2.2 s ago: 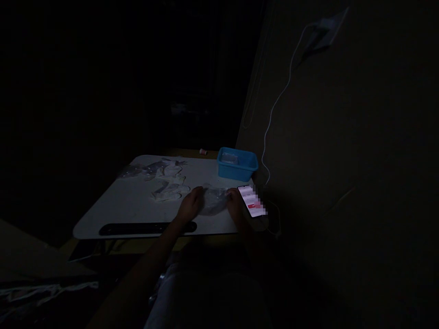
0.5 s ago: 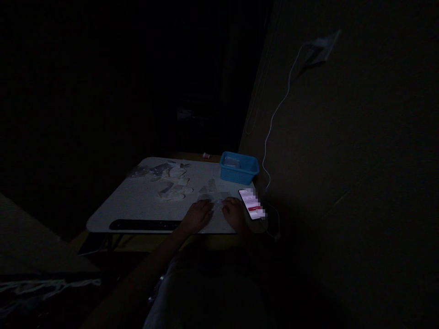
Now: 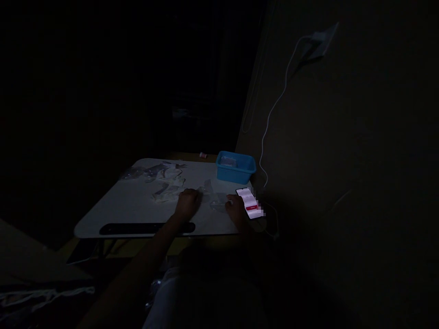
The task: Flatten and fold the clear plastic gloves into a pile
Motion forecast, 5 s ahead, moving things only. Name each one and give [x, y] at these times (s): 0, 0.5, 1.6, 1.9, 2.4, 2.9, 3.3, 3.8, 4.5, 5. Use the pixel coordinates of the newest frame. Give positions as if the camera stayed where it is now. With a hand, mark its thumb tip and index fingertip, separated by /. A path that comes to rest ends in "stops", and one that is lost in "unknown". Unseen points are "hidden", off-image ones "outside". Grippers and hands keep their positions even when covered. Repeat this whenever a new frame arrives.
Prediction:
right hand: [229, 202]/[225, 197] [227, 196]/[224, 199] [225, 201]/[225, 185] [221, 204]/[216, 198] stops

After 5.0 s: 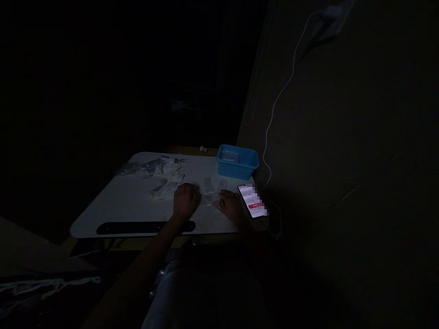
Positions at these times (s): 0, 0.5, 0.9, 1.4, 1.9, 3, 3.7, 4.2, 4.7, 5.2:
clear plastic glove: [211, 198] [215, 197] [213, 198] [212, 199] [214, 198] [218, 197] [218, 198] [219, 198] [218, 198] [215, 197]
left hand: [197, 192]/[196, 189] [210, 208]/[214, 197] [210, 208]/[214, 197] [210, 207]/[214, 197] [196, 190]/[200, 189] [211, 209]/[216, 198] [212, 210]/[216, 204] [212, 214]/[220, 209] [210, 216]/[213, 210] [203, 201]/[204, 198]
right hand: [221, 200]/[217, 194] [221, 200]/[214, 193] [215, 191]/[208, 187] [218, 182]/[211, 176] [228, 201]/[224, 193] [224, 203]/[222, 198] [229, 203]/[224, 195] stops

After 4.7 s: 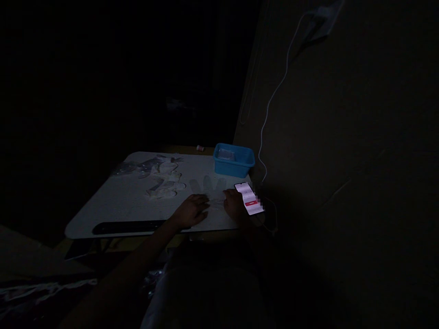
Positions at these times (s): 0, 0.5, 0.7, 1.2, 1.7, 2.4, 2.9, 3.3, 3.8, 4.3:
left hand: [207, 214]/[210, 208] [200, 199]/[201, 197] [201, 198]/[202, 195] [200, 198]/[203, 192] [208, 210]/[216, 205] [209, 211]/[215, 204] [210, 216]/[215, 210] [209, 215]/[213, 209] [201, 198]/[204, 196] [196, 195]/[196, 195]

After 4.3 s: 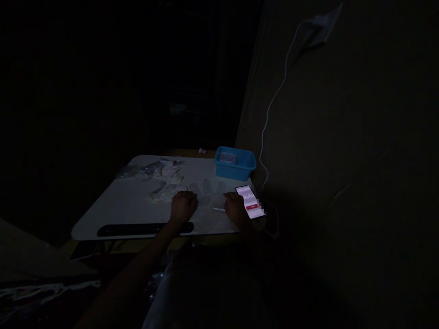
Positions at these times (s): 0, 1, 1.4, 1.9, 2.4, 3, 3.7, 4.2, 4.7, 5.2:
left hand: [197, 198]/[197, 198] [201, 201]/[203, 200] [204, 204]/[207, 199] [207, 210]/[213, 202] [211, 218]/[217, 210] stops
right hand: [227, 203]/[223, 196] [231, 200]/[226, 195] [224, 206]/[219, 199] [224, 206]/[220, 202] [225, 204]/[220, 194] [220, 201]/[218, 193] [216, 195]/[214, 188] [214, 189]/[211, 183] [207, 190]/[206, 183] [206, 192]/[203, 187]

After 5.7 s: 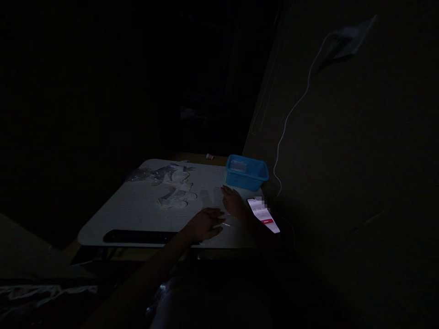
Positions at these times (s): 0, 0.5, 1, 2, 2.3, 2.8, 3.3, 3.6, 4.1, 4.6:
left hand: [221, 231]/[226, 222] [221, 233]/[227, 223] [208, 205]/[212, 203] [211, 203]/[208, 194] [213, 203]/[212, 195] [212, 201]/[210, 193] [207, 203]/[209, 196] [209, 203]/[208, 194] [208, 206]/[212, 201] [212, 210]/[214, 205]
right hand: [224, 198]/[220, 189] [225, 217]/[224, 205] [225, 217]/[224, 206] [214, 229]/[211, 214] unknown

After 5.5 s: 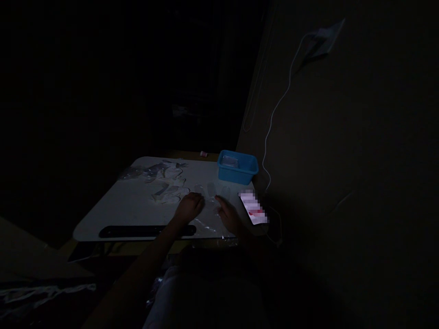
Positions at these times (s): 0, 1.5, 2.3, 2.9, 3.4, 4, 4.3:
left hand: [203, 201]/[204, 203] [203, 200]/[204, 202] [203, 200]/[204, 203] [203, 206]/[209, 200] [206, 222]/[210, 209] [205, 232]/[212, 214] [198, 243]/[211, 224]
right hand: [219, 209]/[214, 197] [217, 210]/[213, 197] [218, 210]/[213, 198] [218, 213]/[209, 203] [225, 203]/[221, 196] [230, 240]/[223, 219] [233, 238]/[223, 222]

